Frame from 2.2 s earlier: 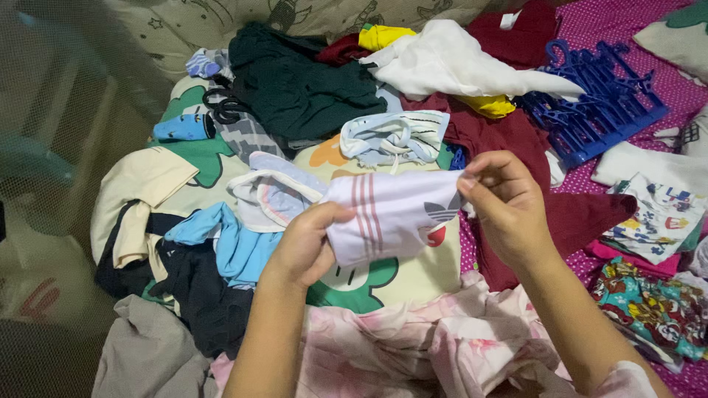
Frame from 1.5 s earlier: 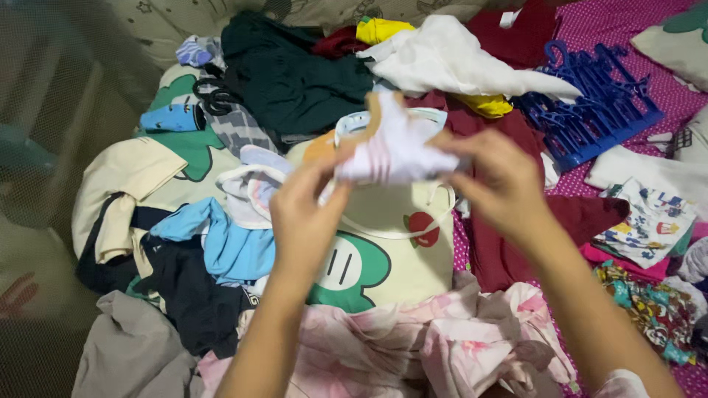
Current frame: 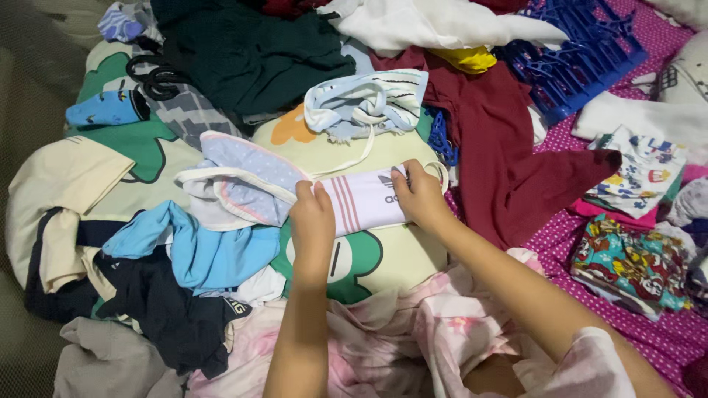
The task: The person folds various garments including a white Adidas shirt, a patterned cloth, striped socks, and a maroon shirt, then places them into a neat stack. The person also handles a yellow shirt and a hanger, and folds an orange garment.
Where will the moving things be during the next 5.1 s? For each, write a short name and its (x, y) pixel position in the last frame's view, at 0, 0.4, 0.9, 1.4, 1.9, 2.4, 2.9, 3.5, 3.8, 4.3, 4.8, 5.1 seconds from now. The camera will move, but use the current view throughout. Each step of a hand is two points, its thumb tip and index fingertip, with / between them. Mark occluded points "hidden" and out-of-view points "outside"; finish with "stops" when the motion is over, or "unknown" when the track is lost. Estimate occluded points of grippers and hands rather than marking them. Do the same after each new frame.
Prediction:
white Adidas garment with pink stripes: (363, 201) (366, 199) (375, 199) (376, 198) (379, 195) (377, 205) (399, 191) (414, 160) (488, 157) (707, 184) outside outside
lavender dotted bib with white back: (243, 182) (243, 182) (243, 182) (243, 182) (243, 182) (243, 182) (243, 182) (235, 166) (264, 158) stops
left hand: (320, 183)/(312, 185) (321, 191)/(311, 178) (326, 202)/(328, 182) (330, 194)/(323, 183) (331, 200)/(332, 178) (336, 209)/(348, 174) (349, 195)/(336, 166) (360, 207)/(333, 172) (393, 215)/(366, 179) (561, 242)/(561, 202) (644, 236)/(627, 210) outside/(702, 206)
right hand: (393, 174)/(400, 172) (401, 177)/(402, 158) (395, 174)/(396, 173) (405, 167)/(406, 168) (353, 218)/(342, 186) (369, 222)/(378, 177) (393, 211)/(385, 180) (392, 174)/(381, 150) (464, 149)/(440, 143) (588, 177)/(575, 161) (661, 238)/(664, 215) outside

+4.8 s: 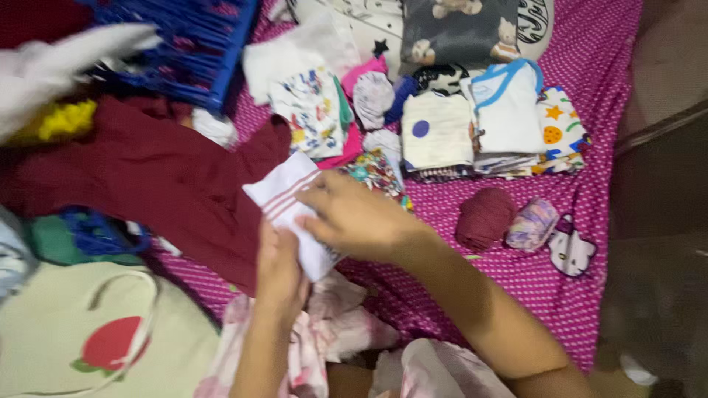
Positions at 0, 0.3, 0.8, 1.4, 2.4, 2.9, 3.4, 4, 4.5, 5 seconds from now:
white Adidas garment with pink stripes: (297, 212) (349, 183) (438, 125) (435, 117) (505, 90) (515, 113) hidden hidden hidden hidden
light blue striped bib: (11, 252) (11, 252) (11, 252) (11, 252) (11, 252) (11, 252) (11, 252) (11, 252) outside outside
left hand: (305, 223)/(290, 199) (343, 191)/(323, 161) (424, 174)/(422, 136) (422, 177)/(427, 151) (421, 164)/(433, 142) (280, 268)/(283, 241) outside outside outside outside
right hand: (306, 225)/(300, 196) (355, 181)/(361, 142) (454, 129)/(459, 93) (438, 136)/(448, 99) (501, 103)/(515, 74) (283, 193)/(277, 153) outside outside outside outside

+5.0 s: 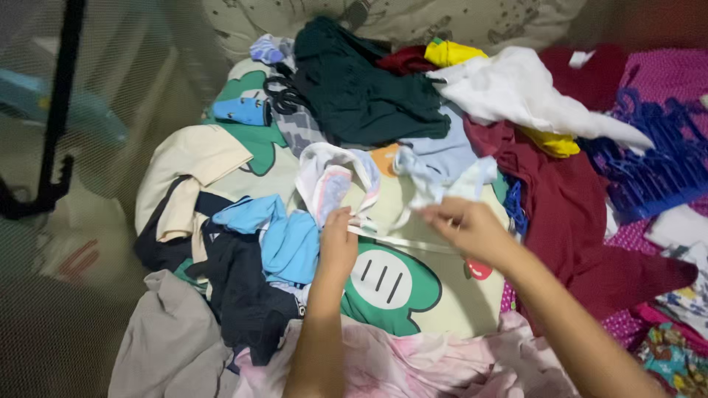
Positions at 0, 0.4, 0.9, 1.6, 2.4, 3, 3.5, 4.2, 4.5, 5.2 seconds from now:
lavender dotted bib with white back: (335, 182) (337, 182) (335, 184) (344, 175) (435, 232) (428, 216) (412, 193) (460, 124) (442, 217) (432, 252)
light blue striped bib: (445, 180) (449, 231) (446, 229) (456, 232) (507, 148) (472, 162) stops
left hand: (350, 229)/(353, 215) (346, 237)/(346, 231) (349, 225)/(337, 212) (351, 217)/(329, 203) (392, 259)/(392, 250) (393, 263)/(397, 224) (349, 220)/(330, 187) (381, 150)/(359, 45) (370, 237)/(376, 183) (357, 280)/(361, 236)
right hand: (429, 220)/(420, 212) (417, 295)/(412, 291) (419, 305)/(410, 287) (421, 261)/(422, 221) (520, 141)/(530, 116) (460, 230)/(454, 198) (550, 189)/(532, 159) (680, 119)/(686, 107) (593, 268)/(596, 231) (636, 361)/(612, 327)

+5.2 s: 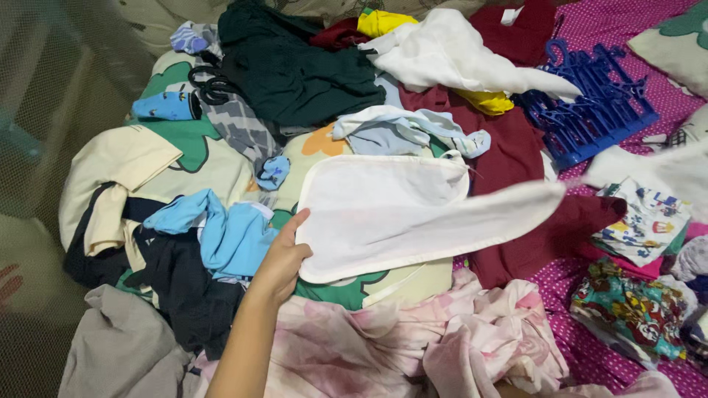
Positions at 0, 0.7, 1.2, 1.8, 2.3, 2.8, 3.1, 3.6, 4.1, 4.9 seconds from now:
lavender dotted bib with white back: (387, 219) (378, 223) (387, 226) (372, 217) (383, 221) (379, 218) (384, 211) (390, 215) (383, 221) (382, 210)
left hand: (311, 254)/(312, 212) (317, 275)/(323, 263) (302, 247)/(300, 248) (311, 204)/(305, 210) (298, 201)/(294, 208) (294, 200)/(298, 209) (285, 197)/(300, 198) (283, 193)/(296, 196) (273, 192)/(287, 192) (288, 200)/(290, 203)
right hand: (570, 288)/(551, 263) (446, 265)/(430, 242) (471, 215)/(466, 201) (430, 207)/(429, 195) (441, 212)/(438, 193) (474, 195)/(462, 193) (492, 179)/(480, 174) (488, 201)/(483, 193) (496, 247)/(481, 245) (609, 167)/(602, 165)

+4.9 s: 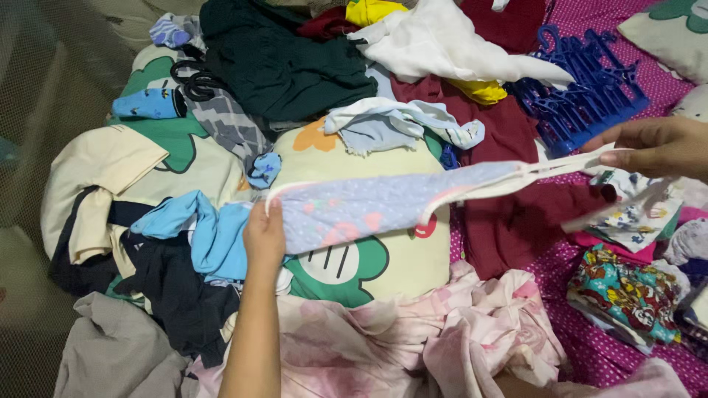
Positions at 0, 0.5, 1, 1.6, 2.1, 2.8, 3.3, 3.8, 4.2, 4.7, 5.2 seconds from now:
lavender dotted bib with white back: (374, 208) (370, 213) (368, 221) (359, 226) (367, 217) (370, 216) (318, 207) (318, 204) (324, 212) stops
left hand: (275, 200)/(277, 203) (289, 206)/(272, 202) (352, 218)/(341, 195) (343, 207)/(325, 187) (297, 221)/(301, 191) (400, 268)/(362, 206) (331, 233)/(311, 214) (289, 221)/(311, 206) (297, 218)/(296, 215) (283, 205)/(294, 212) (289, 217)/(282, 201)
right hand: (601, 157)/(592, 156) (646, 162)/(630, 147) (534, 148)/(527, 120) (385, 221)/(358, 190) (441, 230)/(464, 170) (446, 206)/(455, 182) (323, 222)/(326, 171) (334, 229)/(308, 200) (336, 229)/(310, 203) (334, 228)/(307, 199) (331, 240)/(311, 210)

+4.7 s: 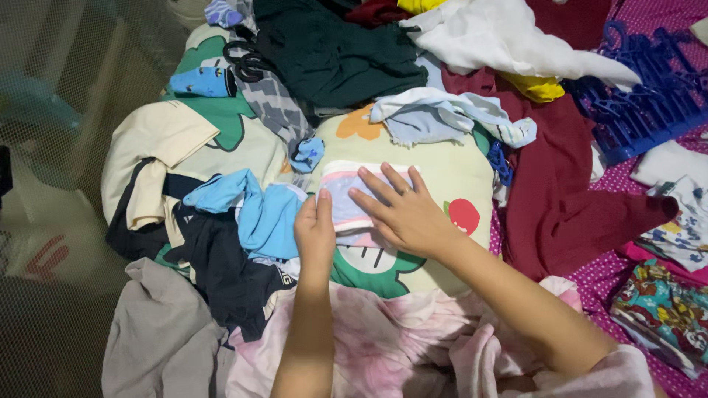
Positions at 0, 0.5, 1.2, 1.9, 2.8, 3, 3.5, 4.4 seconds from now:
lavender dotted bib with white back: (365, 199) (367, 203) (385, 209) (460, 221) outside outside outside outside
left hand: (326, 195)/(335, 203) (331, 208)/(326, 191) (353, 205)/(327, 188) (391, 202)/(391, 193) (668, 287)/(670, 243) (664, 292)/(672, 253) (669, 286)/(653, 253) (698, 294)/(656, 261)
right hand: (376, 222)/(352, 191) (370, 233)/(352, 203) (404, 227)/(404, 193) (451, 220)/(440, 203) outside outside outside outside

